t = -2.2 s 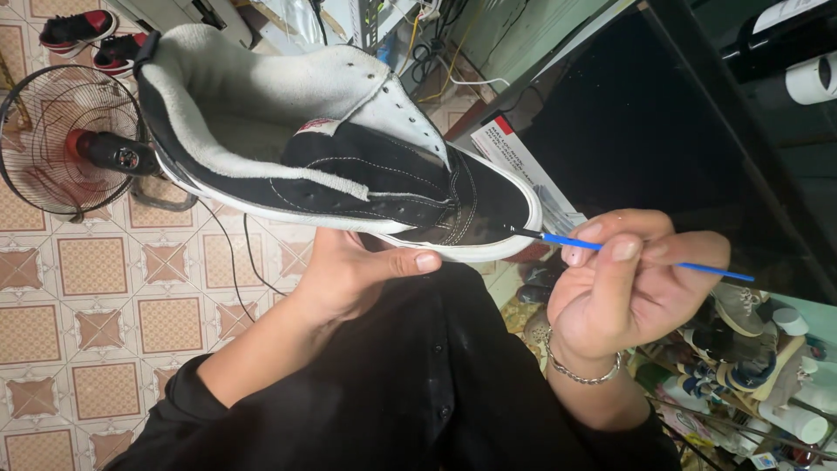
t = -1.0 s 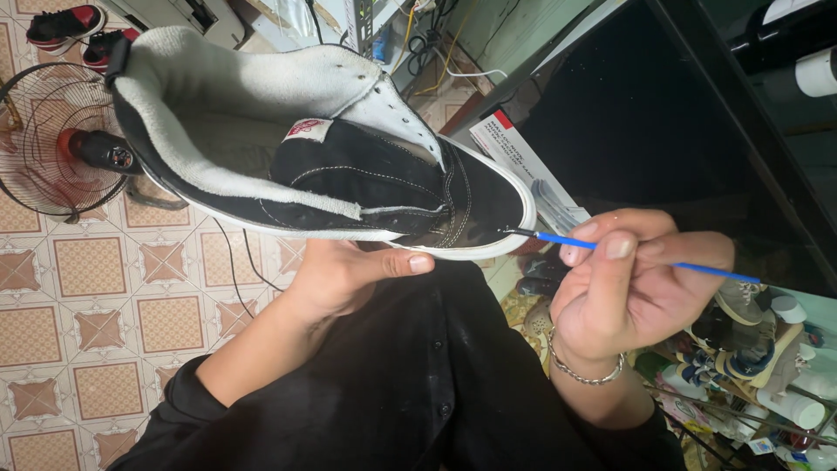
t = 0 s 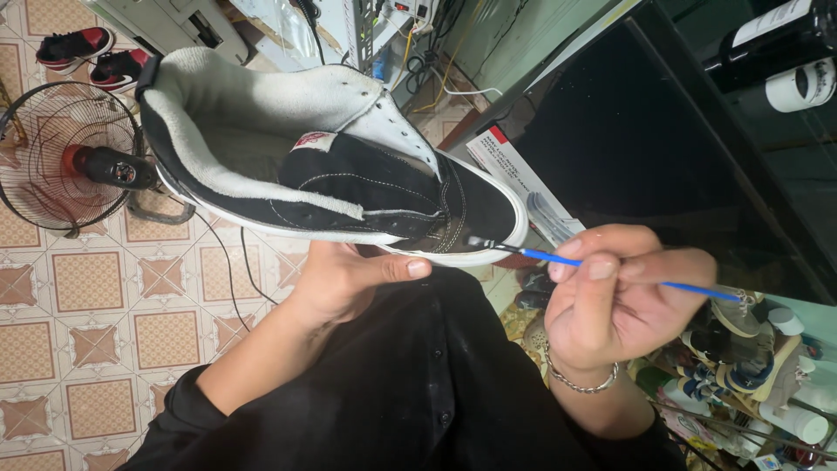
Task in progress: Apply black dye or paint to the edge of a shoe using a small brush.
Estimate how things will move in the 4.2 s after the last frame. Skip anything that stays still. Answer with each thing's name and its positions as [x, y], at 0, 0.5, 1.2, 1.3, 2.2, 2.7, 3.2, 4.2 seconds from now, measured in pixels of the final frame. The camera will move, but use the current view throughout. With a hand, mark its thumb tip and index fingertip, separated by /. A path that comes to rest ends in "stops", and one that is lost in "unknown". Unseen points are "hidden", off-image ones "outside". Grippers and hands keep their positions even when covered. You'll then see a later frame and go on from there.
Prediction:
black and white sneaker: [332, 170] [334, 170] [334, 170] [334, 171] [290, 150] [345, 157] [343, 164] [354, 149]
small blue paintbrush: [607, 270] [608, 267] [604, 270] [610, 265] [546, 415] outside outside [610, 286]
left hand: [424, 272]/[414, 201] [425, 275]/[418, 203] [423, 276]/[418, 203] [424, 277]/[419, 205] [312, 238]/[333, 181] [326, 219]/[369, 186] [338, 235]/[367, 201] [435, 267]/[433, 192]
right hand: [606, 253]/[643, 259] [599, 242]/[637, 252] [594, 252]/[632, 260] [592, 241]/[629, 251] [728, 347]/[717, 345] outside outside [631, 272]/[647, 279]

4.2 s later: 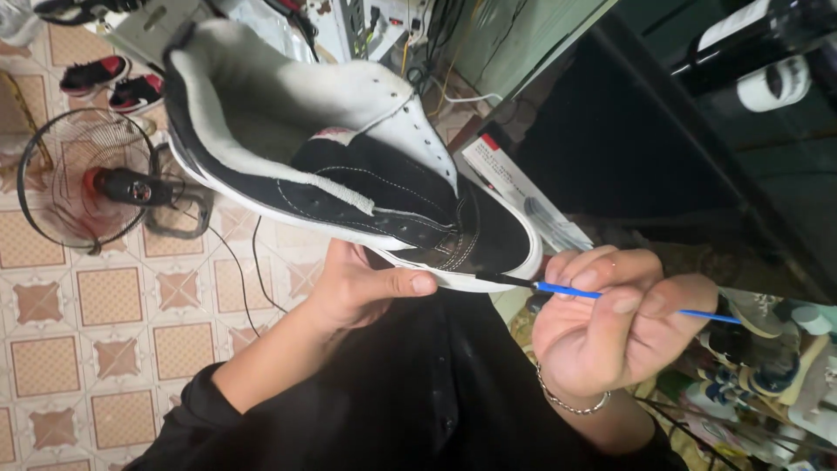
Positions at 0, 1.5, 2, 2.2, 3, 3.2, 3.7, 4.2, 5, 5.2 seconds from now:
black and white sneaker: [351, 170] [333, 181] [333, 182] [332, 183] [332, 179] [334, 179] [332, 178] [332, 180] [345, 162] [313, 166]
small blue paintbrush: [605, 298] [611, 303] [613, 298] [616, 299] [619, 295] [621, 294] [609, 313] [619, 307] [659, 308] [626, 281]
left hand: [432, 282]/[429, 209] [428, 293]/[429, 218] [429, 298]/[429, 225] [430, 298]/[431, 228] [430, 299]/[431, 228] [430, 300]/[435, 230] [429, 293]/[429, 224] [426, 294]/[424, 221] [353, 236]/[378, 180] [257, 186]/[335, 171]
right hand: [625, 284]/[643, 291] [599, 289]/[636, 289] [601, 279]/[639, 282] [604, 279]/[642, 282] [610, 274]/[648, 279] [611, 271]/[650, 276] [603, 298]/[640, 301] [605, 287]/[639, 294] [657, 298]/[695, 301] [632, 271]/[668, 271]

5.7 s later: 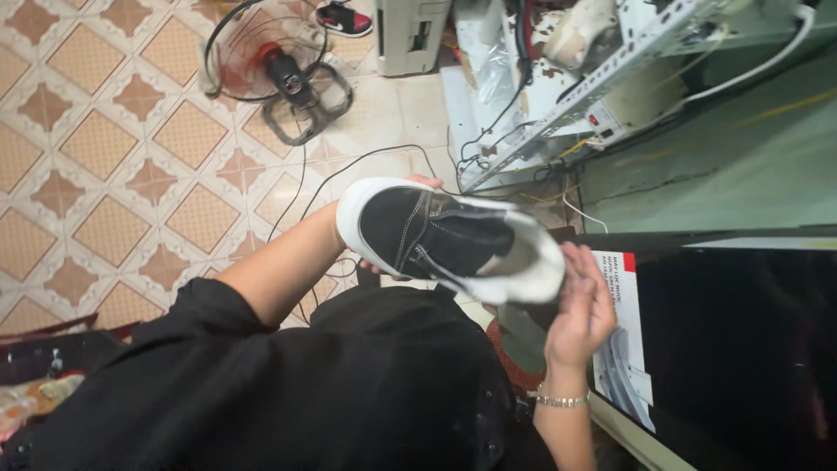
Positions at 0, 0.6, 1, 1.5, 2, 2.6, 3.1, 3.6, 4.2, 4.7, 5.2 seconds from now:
black and white sneaker: [451, 243] [457, 244] [470, 260] [519, 242] [448, 239] [450, 231] [451, 229] [507, 229] [517, 237] stops
small blue paintbrush: hidden hidden hidden [705, 369] outside outside outside outside [701, 452] [706, 453] [712, 452]
left hand: [438, 175]/[452, 244] [418, 209]/[425, 260] [438, 234]/[453, 282] [486, 264]/[457, 323] [409, 257]/[446, 259] [444, 306]/[466, 261] [459, 318]/[479, 264] [521, 333]/[540, 281] [538, 356]/[554, 307] [533, 361]/[550, 318] [533, 363]/[550, 320]
right hand: [591, 279]/[593, 248] [555, 274]/[516, 253] [582, 256]/[530, 227] [718, 358]/[729, 329] outside outside outside outside [706, 437]/[721, 454] [704, 437]/[726, 451] [699, 436]/[730, 452]

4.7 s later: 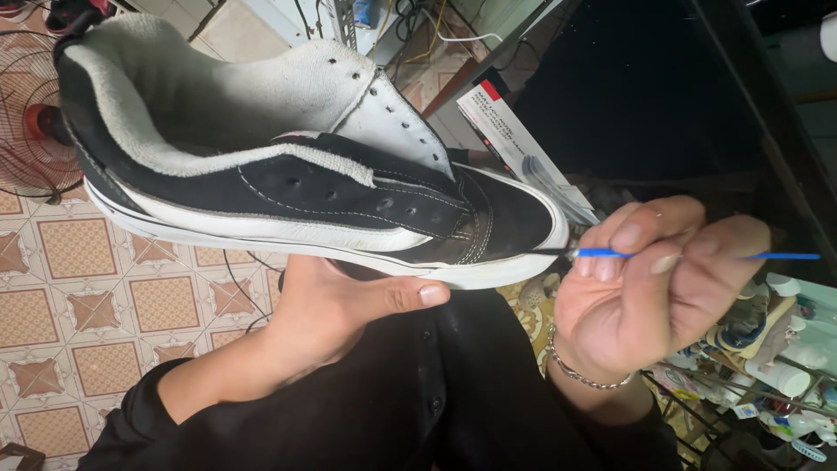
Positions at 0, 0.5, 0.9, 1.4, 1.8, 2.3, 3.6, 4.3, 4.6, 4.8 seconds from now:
small blue paintbrush: [674, 254] [678, 254] [673, 256] [679, 259] [682, 265] [690, 269] [690, 268] outside outside outside
left hand: [437, 293]/[430, 227] [438, 295]/[431, 230] [439, 297]/[432, 231] [436, 296]/[429, 232] [440, 296]/[429, 237] [434, 293]/[423, 223] [429, 293]/[418, 220] [409, 267]/[395, 189] [402, 262]/[389, 188] [400, 262]/[388, 190]
right hand: [663, 238]/[695, 235] [655, 246]/[697, 239] [646, 243]/[688, 239] [655, 242]/[700, 236] [678, 243]/[729, 244] [671, 252]/[716, 254] [642, 250]/[699, 248] outside outside outside

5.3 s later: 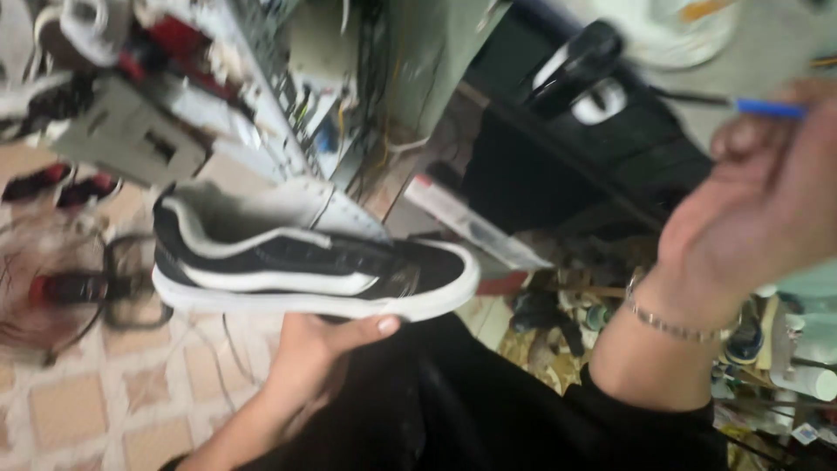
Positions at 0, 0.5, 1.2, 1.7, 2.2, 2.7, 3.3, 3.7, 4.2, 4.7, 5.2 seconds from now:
small blue paintbrush: [758, 106] [542, 247] [539, 250] [541, 248] [547, 249] [547, 245] [544, 252] [552, 250] [551, 262] stops
left hand: [393, 326]/[373, 270] [405, 324]/[390, 271] [403, 325]/[389, 276] stops
right hand: [724, 120]/[743, 127] [535, 236]/[547, 242] [525, 239]/[540, 242] [525, 238]/[540, 242] [530, 237]/[547, 238] [531, 237]/[546, 241] [526, 242]/[544, 244] [538, 240]/[556, 243] [528, 255]/[554, 245] stops

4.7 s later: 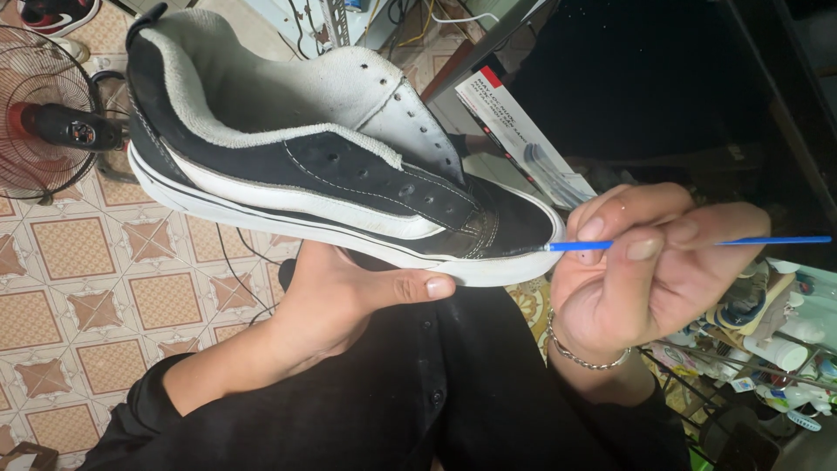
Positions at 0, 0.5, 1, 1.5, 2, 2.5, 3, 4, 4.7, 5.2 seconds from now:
small blue paintbrush: [674, 243] [677, 246] [669, 270] [664, 279] [667, 278] [668, 280] [667, 275] [672, 273] [673, 273] [676, 260]
right hand: [642, 223]/[682, 217] [649, 232]/[693, 226] [645, 250]/[688, 247] [641, 262]/[684, 260] [641, 265]/[686, 262] [648, 261]/[693, 258] [642, 267]/[684, 261] [656, 253]/[694, 255] [657, 251]/[697, 253] [650, 244]/[692, 241]

